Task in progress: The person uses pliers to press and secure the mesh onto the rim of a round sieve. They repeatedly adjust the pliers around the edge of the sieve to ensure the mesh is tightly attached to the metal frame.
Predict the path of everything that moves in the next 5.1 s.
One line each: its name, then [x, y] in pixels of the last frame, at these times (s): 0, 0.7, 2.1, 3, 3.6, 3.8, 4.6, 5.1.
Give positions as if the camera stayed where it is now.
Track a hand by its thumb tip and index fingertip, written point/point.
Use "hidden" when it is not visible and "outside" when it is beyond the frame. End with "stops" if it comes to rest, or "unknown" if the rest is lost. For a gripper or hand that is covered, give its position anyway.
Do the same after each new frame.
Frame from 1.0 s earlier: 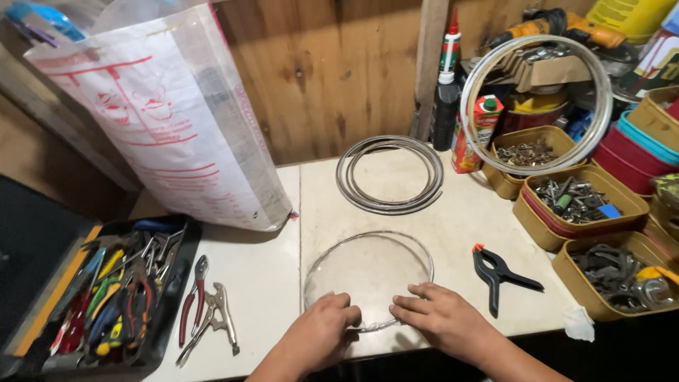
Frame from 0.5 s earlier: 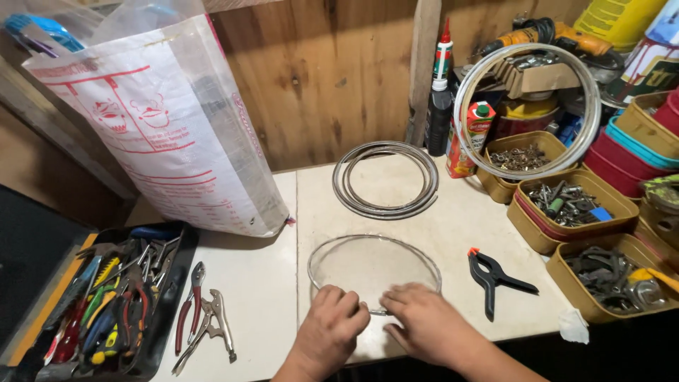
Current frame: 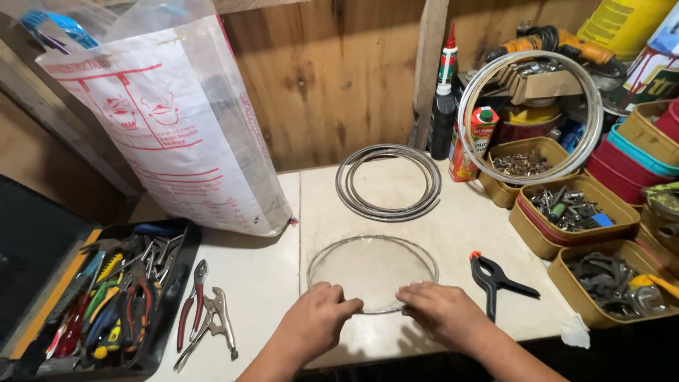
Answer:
round wire sieve rim with mesh: [372, 274] [379, 273] [380, 288] [373, 283] [379, 281] [380, 279] [396, 278] [386, 291]
left hand: [339, 312]/[360, 306] [340, 311]/[358, 303] [354, 344]/[358, 310] [378, 325]/[374, 320] [371, 327]/[368, 324] [367, 319]/[365, 322] [374, 318]/[388, 306] [371, 349]/[383, 324]
right hand: [406, 312]/[398, 296] [421, 309]/[402, 294] [423, 331]/[414, 316] [414, 322]/[385, 303] [413, 343]/[411, 318] [397, 325]/[385, 300] [397, 314]/[379, 293] [422, 327]/[401, 322]

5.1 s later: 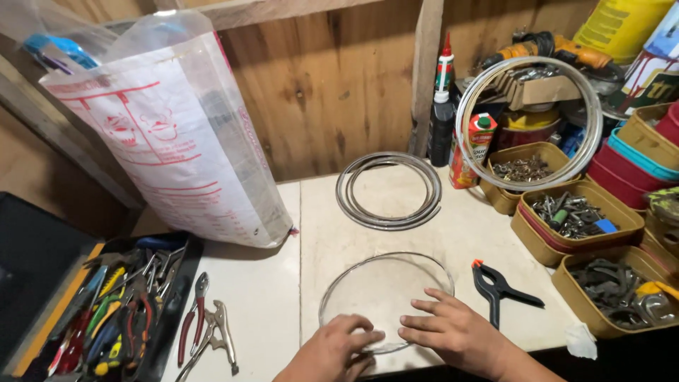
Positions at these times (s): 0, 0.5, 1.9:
round wire sieve rim with mesh: [386, 302] [371, 286] [379, 301]
left hand: [373, 362]/[383, 336] [351, 335]/[372, 315] [389, 350]/[397, 327]
right hand: [423, 339]/[402, 334] [417, 326]/[399, 306] [398, 336]/[380, 316]

